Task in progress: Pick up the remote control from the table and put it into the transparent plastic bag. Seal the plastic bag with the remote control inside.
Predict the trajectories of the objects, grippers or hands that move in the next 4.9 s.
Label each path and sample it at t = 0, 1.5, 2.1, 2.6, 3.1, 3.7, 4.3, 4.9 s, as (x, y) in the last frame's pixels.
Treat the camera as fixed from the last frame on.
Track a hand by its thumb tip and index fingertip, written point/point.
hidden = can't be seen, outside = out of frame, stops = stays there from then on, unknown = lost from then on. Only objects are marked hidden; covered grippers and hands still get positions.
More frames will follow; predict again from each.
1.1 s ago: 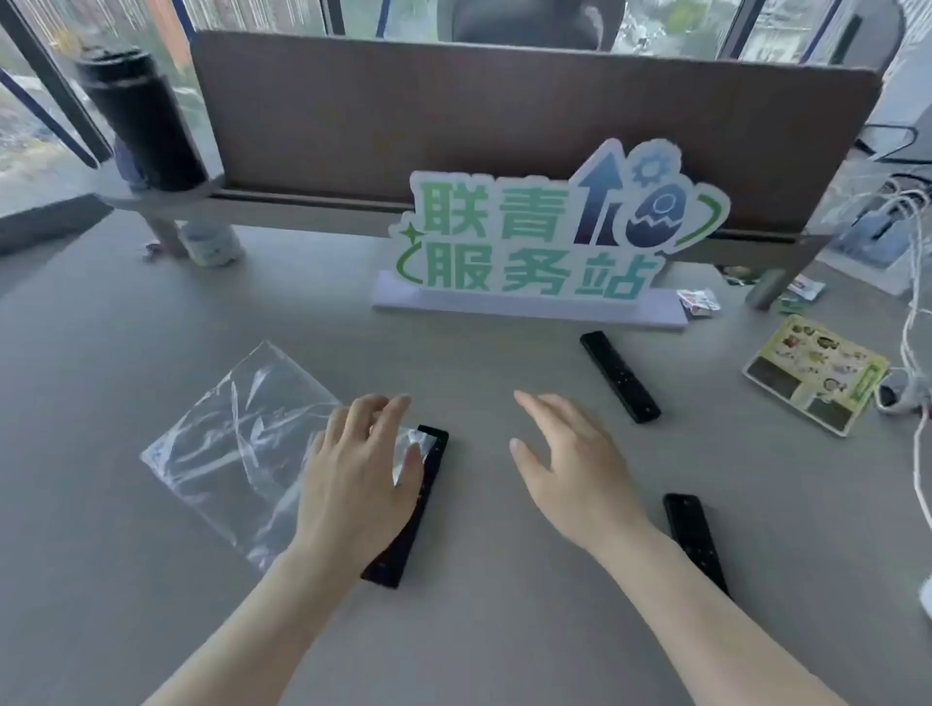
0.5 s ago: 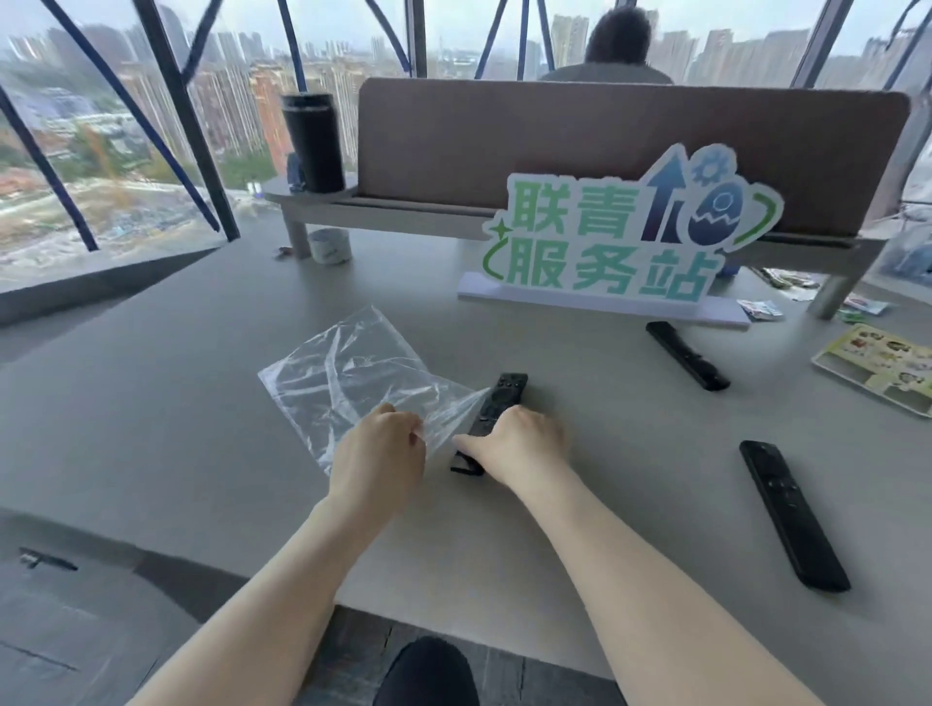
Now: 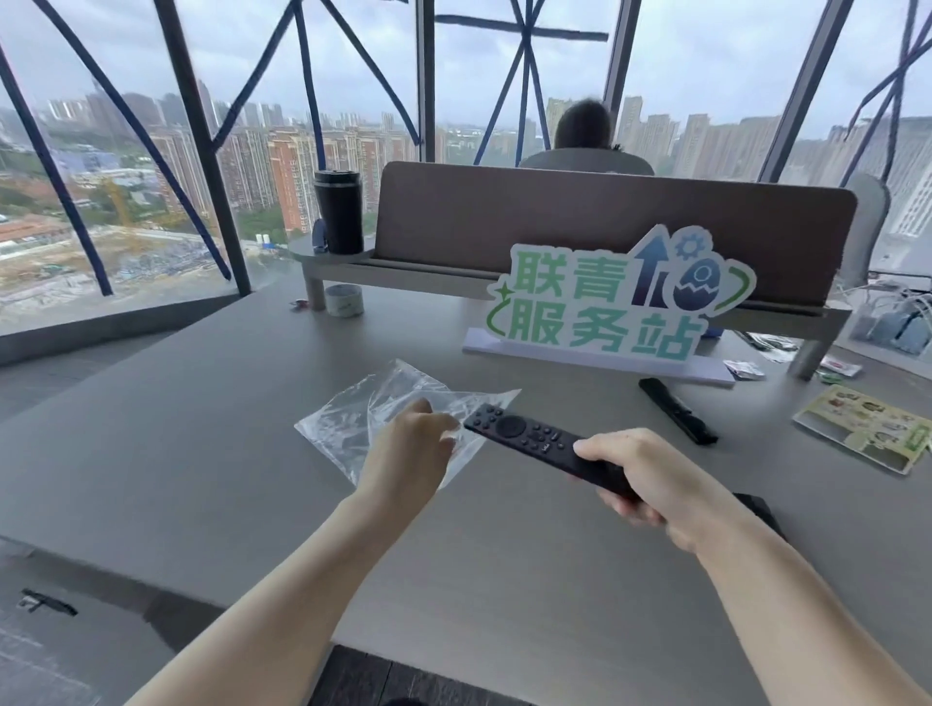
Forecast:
transparent plastic zip bag: (393, 419) (513, 464) (515, 454) (519, 452) (513, 456) (506, 469) (552, 394) (617, 435)
black remote control: (550, 447) (500, 450) (500, 450) (500, 450) (500, 450) hidden hidden hidden
black remote control: (762, 517) (685, 531) (517, 417) (517, 417) (517, 417) hidden hidden hidden
black remote control: (677, 410) (677, 410) (678, 412) (675, 408) (679, 500) hidden hidden hidden
left hand: (450, 435)/(457, 426) (577, 446)/(580, 463) (569, 431)/(573, 451) (562, 426)/(567, 441) (569, 428)/(559, 461) (555, 486)/(553, 503) (480, 320)/(489, 313) (517, 312)/(522, 311)
right hand: (576, 449)/(583, 489) (717, 539)/(720, 566) (719, 452)/(702, 450) (686, 432)/(697, 435) (745, 520)/(740, 537) (608, 467)/(622, 447) (663, 333)/(649, 319) (751, 266)/(740, 292)

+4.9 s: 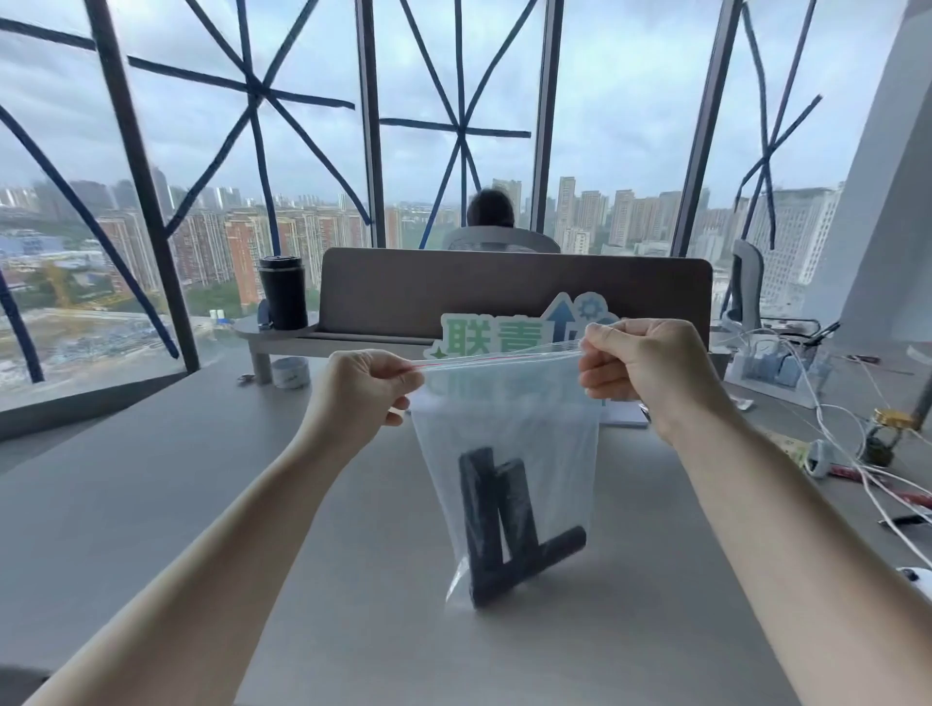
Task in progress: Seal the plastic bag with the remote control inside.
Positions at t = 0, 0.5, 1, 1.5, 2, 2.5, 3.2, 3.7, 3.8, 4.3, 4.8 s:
transparent plastic zip bag: (510, 473) (539, 475) (531, 473) (508, 478) (507, 479) (500, 474) (452, 454) (461, 448) (465, 439) (343, 384) (298, 418)
left hand: (420, 374)/(423, 374) (495, 359)/(495, 368) (492, 352)/(493, 363) (477, 339)/(480, 350) (474, 346)/(477, 354) (454, 341)/(456, 354) (403, 331)/(402, 346) (386, 335)/(389, 344) (380, 330)/(382, 340) (267, 308)/(273, 298) (223, 392)/(223, 390)
right hand: (590, 329)/(583, 349) (504, 362)/(509, 365) (504, 349)/(507, 362) (494, 340)/(499, 357) (484, 343)/(487, 357) (512, 346)/(518, 363) (552, 386)/(563, 401) (558, 366)/(568, 381) (553, 351)/(569, 370) (394, 285)/(410, 300) (322, 401)/(335, 408)

